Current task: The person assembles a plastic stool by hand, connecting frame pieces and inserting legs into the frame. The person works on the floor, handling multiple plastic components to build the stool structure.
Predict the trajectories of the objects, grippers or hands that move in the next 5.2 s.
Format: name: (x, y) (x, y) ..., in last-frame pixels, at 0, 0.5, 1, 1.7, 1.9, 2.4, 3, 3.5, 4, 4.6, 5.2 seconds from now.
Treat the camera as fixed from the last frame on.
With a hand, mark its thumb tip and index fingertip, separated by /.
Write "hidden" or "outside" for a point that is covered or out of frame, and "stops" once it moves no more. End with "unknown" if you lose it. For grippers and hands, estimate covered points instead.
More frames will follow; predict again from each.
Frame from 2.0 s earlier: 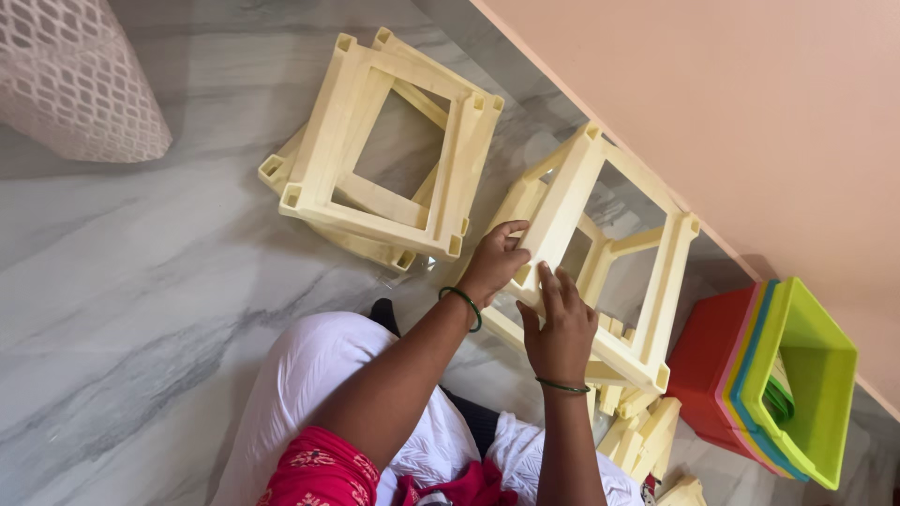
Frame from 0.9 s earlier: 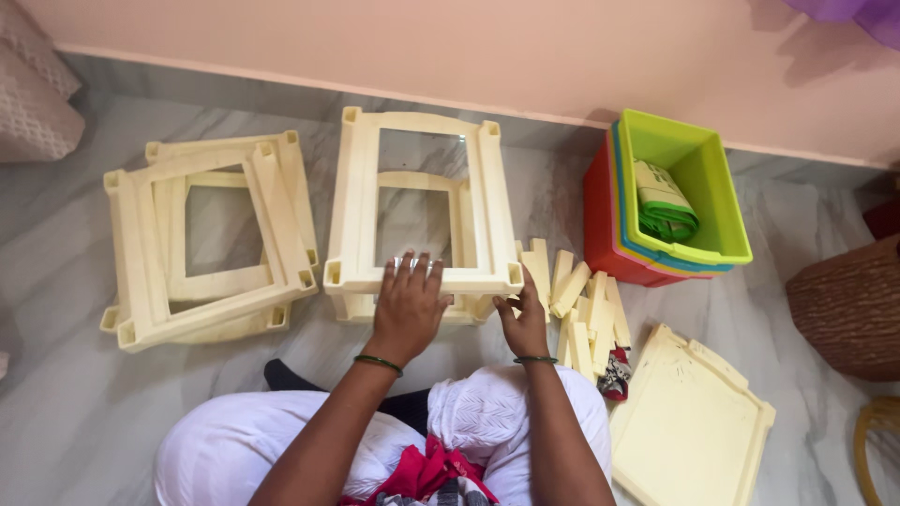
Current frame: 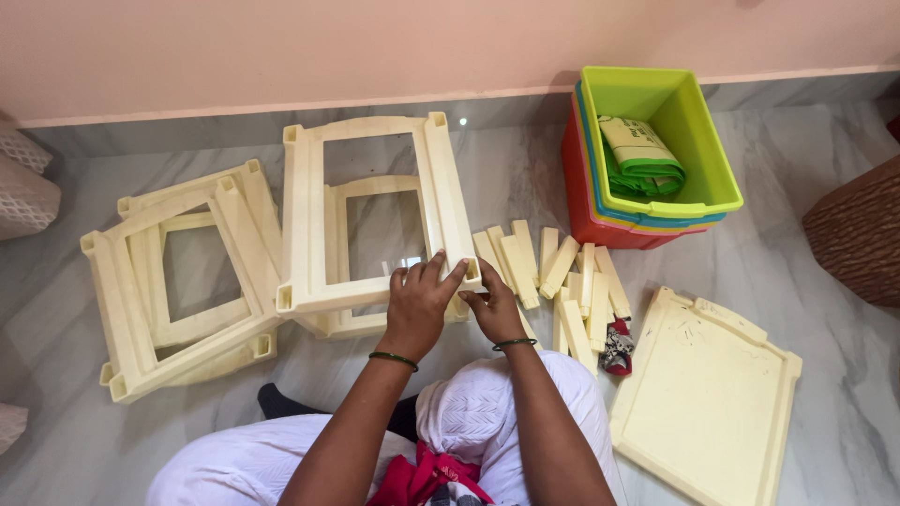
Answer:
cream plastic stool frame assembly: (374, 218) (377, 219) (377, 217) (380, 214) (380, 216) (377, 221) (370, 221) (383, 236) (374, 249) (346, 249) (316, 249)
left hand: (439, 290)/(463, 259) (436, 291)/(461, 261) (435, 293)/(461, 261) (434, 292)/(461, 263) (438, 292)/(461, 263) (379, 294)/(371, 270) (307, 279)/(287, 261) (361, 321)/(327, 297) (373, 334)/(370, 324) (386, 330)/(393, 326) (338, 304)/(352, 306)
right hand: (461, 293)/(473, 258) (463, 295)/(473, 258) (462, 296)/(472, 259) (459, 293)/(480, 243) (456, 297)/(466, 250) (464, 293)/(468, 251) (458, 297)/(469, 263) (504, 274)/(523, 244) (486, 255)/(535, 231) (448, 213)/(486, 183) (388, 342)/(387, 297)

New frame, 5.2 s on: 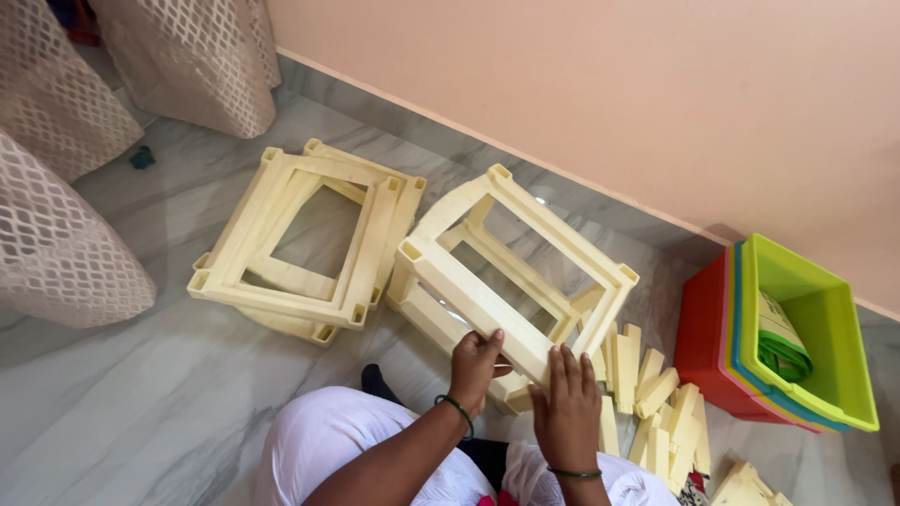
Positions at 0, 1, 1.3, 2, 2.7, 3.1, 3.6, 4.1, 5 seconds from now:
cream plastic stool frame assembly: (509, 278) (534, 281) (534, 276) (534, 277) (535, 275) (541, 276) (526, 284) (519, 287) (530, 285)
left hand: (500, 331)/(504, 339) (426, 261)/(427, 254) (437, 269)/(438, 271) (443, 281)/(450, 284) (474, 301)/(417, 288) (511, 321)/(441, 296) (518, 321)/(446, 286) (539, 349)/(462, 301) (524, 332)/(466, 269)
right hand: (535, 387)/(557, 350) (522, 352)/(539, 313) (533, 340)/(549, 305) (446, 332)/(462, 280) (525, 333)/(537, 304) (605, 344)/(621, 329) (566, 367)/(593, 362) (539, 386)/(558, 376) (562, 369)/(570, 343)

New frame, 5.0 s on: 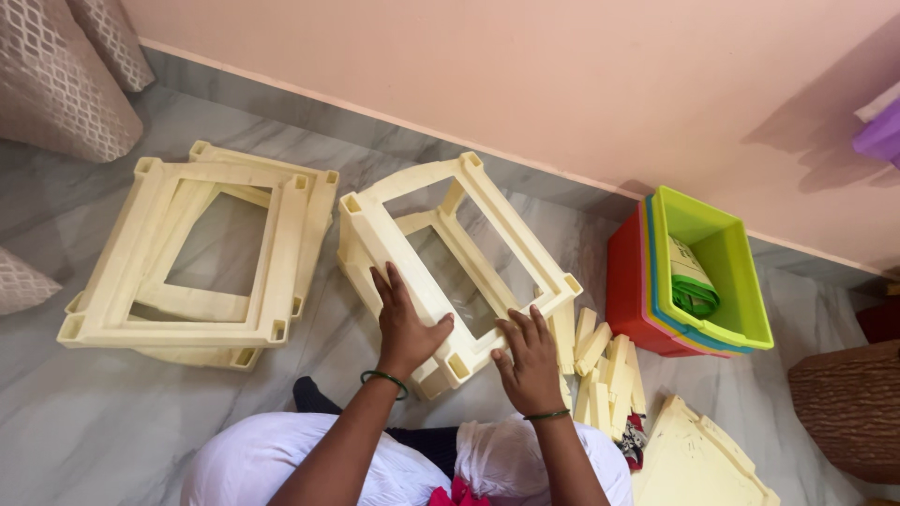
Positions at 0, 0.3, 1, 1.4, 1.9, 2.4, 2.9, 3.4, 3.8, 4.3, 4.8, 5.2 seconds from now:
cream plastic stool frame assembly: (453, 267) (452, 266) (445, 258) (437, 257) (444, 252) (447, 268) (441, 269) (436, 276) (436, 271) (434, 272) (444, 271) (450, 260)
left hand: (453, 315)/(384, 260) (485, 358)/(470, 310) (448, 354)/(448, 326) (461, 344)/(447, 319) (441, 318)/(427, 303) (411, 307)/(392, 268) (465, 314)/(462, 268) (518, 289)/(517, 234) (513, 295)/(514, 237) (512, 291)/(515, 258) (474, 371)/(487, 337) (453, 351)/(465, 321)
right hand: (494, 347)/(500, 319) (489, 352)/(510, 310) (494, 379)/(511, 366) (557, 313)/(560, 296) (534, 304)/(541, 296) (517, 341)/(528, 339) (508, 335)/(528, 306) (509, 349)/(529, 308) (503, 351)/(528, 308) (502, 347)/(528, 307) (513, 339)/(521, 311) (482, 351)/(498, 321)

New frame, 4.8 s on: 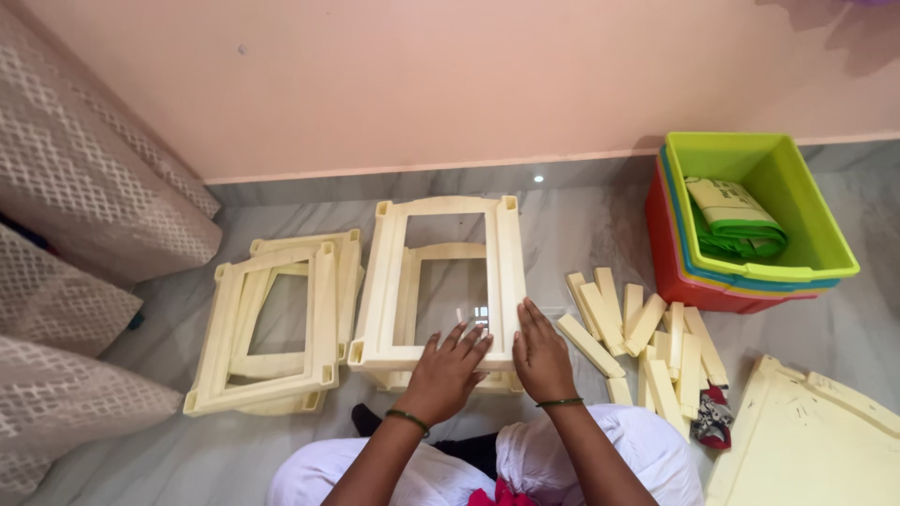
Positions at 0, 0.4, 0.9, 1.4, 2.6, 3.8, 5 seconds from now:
cream plastic stool frame assembly: (442, 288) (442, 278) (441, 263) (448, 267) stops
cream plastic stool leg: (619, 392) (619, 392) (619, 392) (619, 392) (602, 394) (458, 347) (351, 288)
left hand: (481, 375)/(487, 339) (456, 360)/(459, 331) (460, 343)/(461, 316) (544, 408)/(554, 394) (598, 402)/(589, 369) (460, 377)/(460, 324) (364, 318)/(358, 287)
right hand: (517, 334)/(521, 305) (484, 353)/(492, 322) (485, 338)/(495, 305) (614, 362)/(617, 350) (593, 398)/(612, 376) (461, 361)/(471, 308) (333, 303)/(326, 255)

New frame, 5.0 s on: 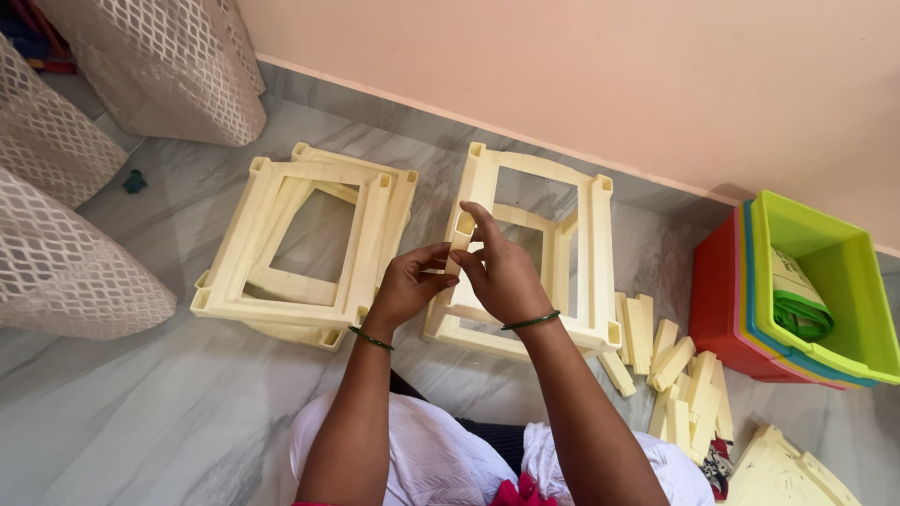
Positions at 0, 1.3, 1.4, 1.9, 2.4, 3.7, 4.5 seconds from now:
cream plastic stool leg: (460, 245) (455, 258) (457, 256) (457, 253) (452, 253) (451, 269) (451, 269)
cream plastic stool leg: (616, 372) (616, 372) (616, 372) (616, 372) (616, 372) (623, 356) (594, 353)
left hand: (454, 278)/(455, 245) (450, 288)/(450, 260) (450, 287)/(450, 259) (452, 285)/(452, 258) (444, 283)/(442, 256) (637, 389)/(642, 377) (597, 360)/(601, 367)
right hand: (454, 256)/(466, 204) (455, 271)/(462, 224) (454, 269)/(463, 223) (457, 268)/(466, 222) (451, 267)/(462, 215) (637, 384)/(635, 368) (589, 374)/(605, 372)

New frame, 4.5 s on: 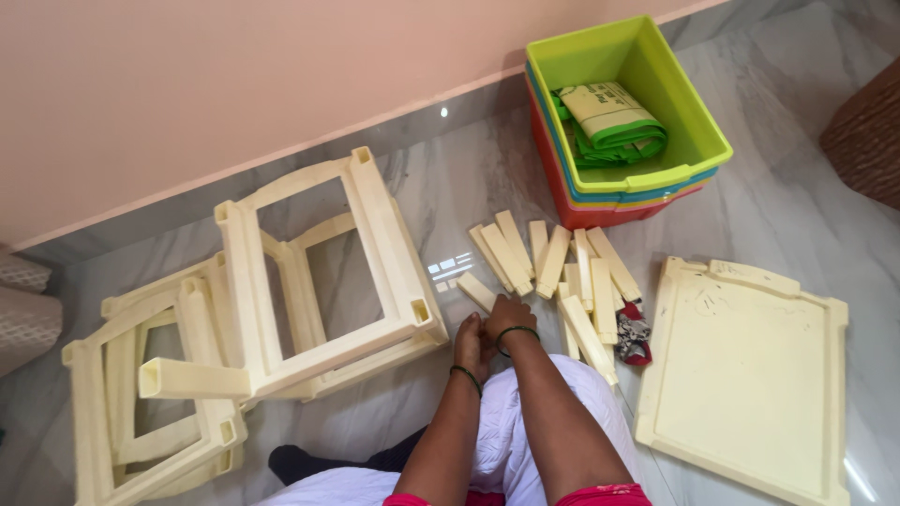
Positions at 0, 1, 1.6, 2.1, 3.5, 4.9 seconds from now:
cream plastic stool frame assembly: (326, 277) (326, 277) (326, 277) (326, 277) (326, 277) (350, 278)
cream plastic stool leg: (481, 295) (481, 287) (432, 292) (392, 264) (377, 292) (399, 356)
left hand: (475, 307)/(487, 308) (493, 333)/(475, 301) (443, 320)/(425, 286) (415, 303)/(399, 264) (410, 308)/(400, 283) (426, 371)/(398, 322)
right hand: (481, 320)/(500, 305) (478, 306)/(500, 308) (439, 324)/(441, 294) (391, 295)/(397, 228) (362, 274)/(363, 270) (426, 314)/(426, 291)

